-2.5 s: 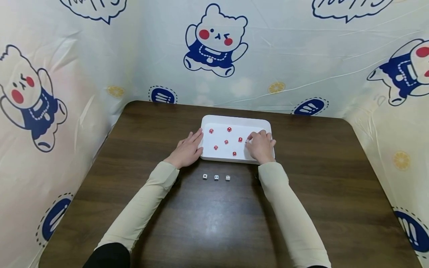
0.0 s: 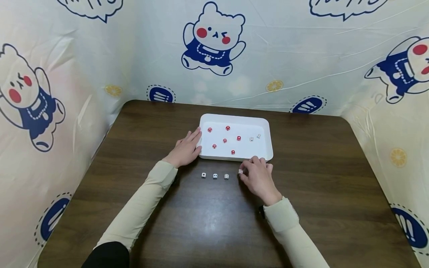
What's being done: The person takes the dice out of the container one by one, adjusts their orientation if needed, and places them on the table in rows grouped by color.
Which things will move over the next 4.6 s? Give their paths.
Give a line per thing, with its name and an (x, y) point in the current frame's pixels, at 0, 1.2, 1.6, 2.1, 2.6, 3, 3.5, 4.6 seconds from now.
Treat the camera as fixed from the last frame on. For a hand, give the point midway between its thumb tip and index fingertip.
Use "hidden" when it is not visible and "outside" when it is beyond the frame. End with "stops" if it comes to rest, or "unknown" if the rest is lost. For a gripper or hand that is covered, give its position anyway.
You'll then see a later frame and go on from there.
right hand: (235, 174) (232, 179) (232, 179) (233, 179) (240, 164) (248, 147) (247, 141) (246, 142)

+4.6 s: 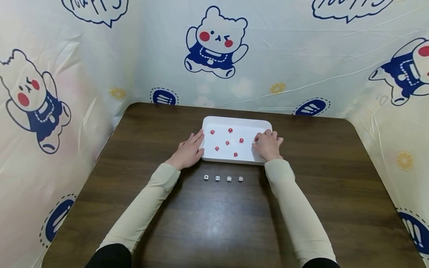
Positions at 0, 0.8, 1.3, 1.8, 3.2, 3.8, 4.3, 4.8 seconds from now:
white die: (253, 142) (253, 143) (254, 145) (254, 147) (255, 163) (254, 174) (253, 179) (252, 179)
right hand: (249, 144) (248, 144) (250, 146) (249, 149) (250, 166) (249, 177) (248, 181) (247, 182)

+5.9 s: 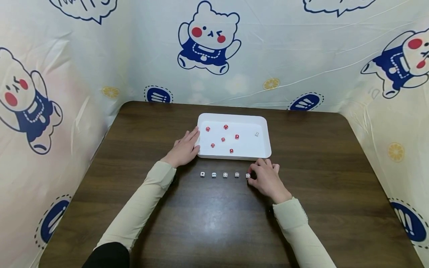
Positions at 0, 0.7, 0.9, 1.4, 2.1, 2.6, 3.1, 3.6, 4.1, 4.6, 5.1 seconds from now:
right hand: (243, 178) (245, 172) (249, 164) (253, 141) (252, 136) (251, 136) (251, 137) (251, 138) (251, 137) (253, 138) (255, 138)

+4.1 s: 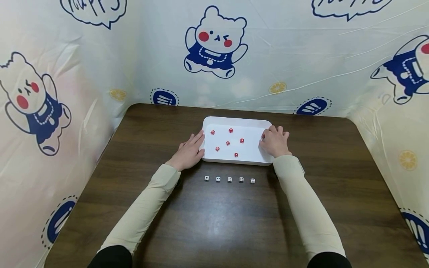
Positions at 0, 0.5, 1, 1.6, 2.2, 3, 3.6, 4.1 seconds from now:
white die: (262, 140) (263, 140) (265, 140) (265, 141) (264, 144) (266, 152) (268, 160) (268, 172)
right hand: (256, 141) (258, 142) (261, 142) (260, 142) (259, 146) (261, 154) (262, 163) (262, 174)

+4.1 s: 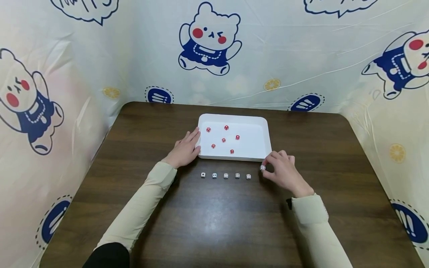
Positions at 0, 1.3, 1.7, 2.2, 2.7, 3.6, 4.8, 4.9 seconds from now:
white die: (263, 167) (258, 177) stops
right hand: (257, 170) (253, 179) (252, 179) (254, 165) (248, 152) (248, 149) stops

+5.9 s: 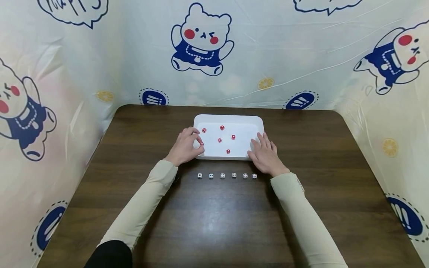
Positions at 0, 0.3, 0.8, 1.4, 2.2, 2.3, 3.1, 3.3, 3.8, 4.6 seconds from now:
red die: (202, 144) (200, 146) (198, 148) (193, 159) (193, 181) (194, 183) (196, 189) stops
left hand: (194, 146) (192, 148) (190, 151) (186, 161) (185, 183) (186, 185) (188, 191) (189, 191) (190, 192) (193, 180)

